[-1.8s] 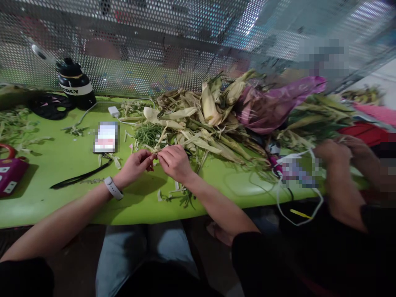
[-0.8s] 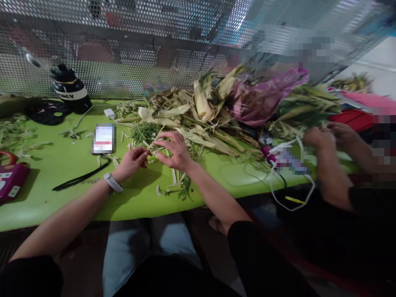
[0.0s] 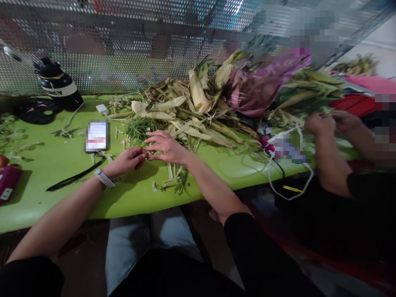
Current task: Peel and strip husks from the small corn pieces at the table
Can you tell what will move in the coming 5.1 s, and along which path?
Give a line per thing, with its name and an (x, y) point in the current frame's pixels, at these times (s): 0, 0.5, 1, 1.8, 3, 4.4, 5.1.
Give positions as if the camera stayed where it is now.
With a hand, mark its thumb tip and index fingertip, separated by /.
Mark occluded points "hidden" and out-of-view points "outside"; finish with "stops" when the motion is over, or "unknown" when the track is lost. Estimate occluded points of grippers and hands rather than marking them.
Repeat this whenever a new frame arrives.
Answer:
small pale knotted corn husk piece: (147, 151) (147, 152) (141, 140) (131, 133) (127, 131) stops
left hand: (149, 156)/(146, 160) (148, 158)/(144, 163) (139, 143)/(139, 147) (133, 136)/(132, 140) (129, 135)/(129, 138) (124, 133)/(124, 136) (126, 133)/(126, 137)
right hand: (150, 159)/(144, 152) (150, 156)/(144, 152) (164, 135)/(163, 132) (159, 134)/(157, 132) (163, 129)/(162, 130) (158, 131)/(159, 134) (158, 130)/(160, 133)

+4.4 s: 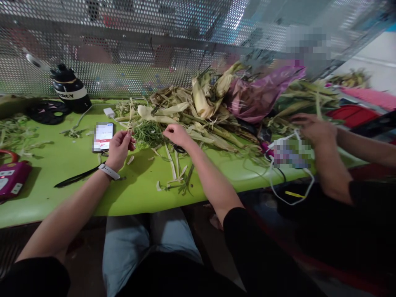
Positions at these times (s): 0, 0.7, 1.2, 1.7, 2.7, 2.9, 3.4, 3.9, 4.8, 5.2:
small pale knotted corn husk piece: (130, 130) (131, 131) (139, 135) (145, 140) (138, 134) (142, 135) (141, 139) (123, 128) (144, 136) (142, 134)
left hand: (131, 133)/(131, 136) (133, 134)/(133, 137) (140, 138)/(141, 141) (143, 142)/(143, 143) (137, 135)/(137, 137) (141, 139)/(139, 140) (139, 139)/(138, 140) (123, 129)/(123, 131) (142, 140)/(140, 141) (140, 138)/(140, 139)
right hand: (163, 133)/(164, 136) (163, 133)/(164, 135) (162, 134)/(163, 135) (148, 155)/(151, 156) (154, 132)/(154, 132) (151, 135)/(151, 135) (145, 146)/(147, 147) (165, 125)/(164, 126) (151, 136)/(151, 135) (150, 137)/(150, 137)

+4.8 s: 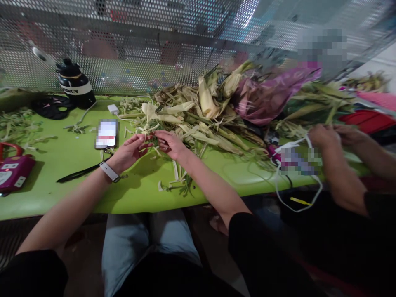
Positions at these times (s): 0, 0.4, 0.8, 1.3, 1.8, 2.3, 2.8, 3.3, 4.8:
small pale knotted corn husk piece: (148, 134) (146, 133) (135, 123) (129, 120) (129, 120) (130, 121) (135, 125) (143, 136) (149, 146)
black-handled scissors: hidden hidden (180, 146) (186, 147) (166, 149) (154, 138) (181, 145) hidden hidden
left hand: (145, 138)/(144, 139) (144, 136)/(143, 137) (133, 127)/(133, 129) (126, 127)/(125, 127) (126, 126)/(125, 127) (127, 127)/(127, 127) (132, 132)/(131, 131) (143, 139)/(142, 141) (149, 149)/(149, 152)
right hand: (154, 134)/(155, 134) (154, 135)/(153, 135) (183, 146)/(184, 146) (192, 151)/(194, 150) (166, 145)/(167, 153) (156, 133)/(156, 145) (183, 150)/(186, 146) (143, 147)/(141, 142) (161, 132)/(164, 136)

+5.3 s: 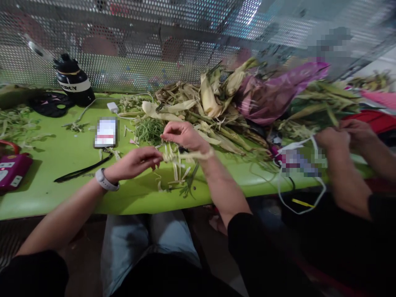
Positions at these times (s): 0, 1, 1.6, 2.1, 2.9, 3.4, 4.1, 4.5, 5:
small pale knotted corn husk piece: (168, 156) (146, 144) (147, 134) (141, 145) (162, 158) (148, 136) (145, 139) (145, 139) (151, 140)
left hand: (159, 160)/(162, 162) (142, 147)/(144, 150) (145, 138)/(143, 140) (141, 142)/(140, 143) (155, 163)/(161, 165) (146, 140)/(145, 141) (144, 141)/(145, 141) (140, 140)/(143, 139) (147, 144)/(148, 145)
right hand: (161, 138)/(165, 139) (147, 149)/(150, 153) (153, 133)/(157, 138) (141, 151)/(144, 155) (155, 148)/(161, 153) (153, 138)/(155, 136) (142, 149)/(146, 149) (147, 143)/(150, 145) (153, 139)/(156, 143)

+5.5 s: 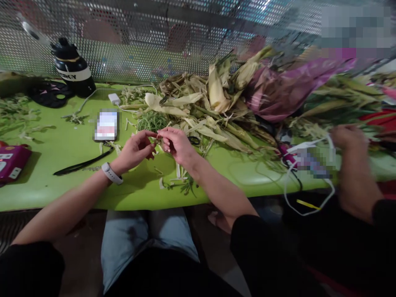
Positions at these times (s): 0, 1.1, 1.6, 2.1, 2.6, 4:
small pale knotted corn husk piece: (157, 139) (160, 148) (161, 147) (160, 147) (159, 145) (157, 151)
left hand: (157, 146)/(158, 138) (160, 153)/(156, 152) (159, 150)/(157, 151) (159, 150)/(156, 151) (157, 149)/(156, 148) (161, 158)/(159, 161)
right hand: (157, 132)/(161, 137) (153, 140)/(160, 143) (153, 131)/(160, 137) (156, 129)/(161, 136) (158, 128)/(162, 135) (150, 144)/(163, 148)

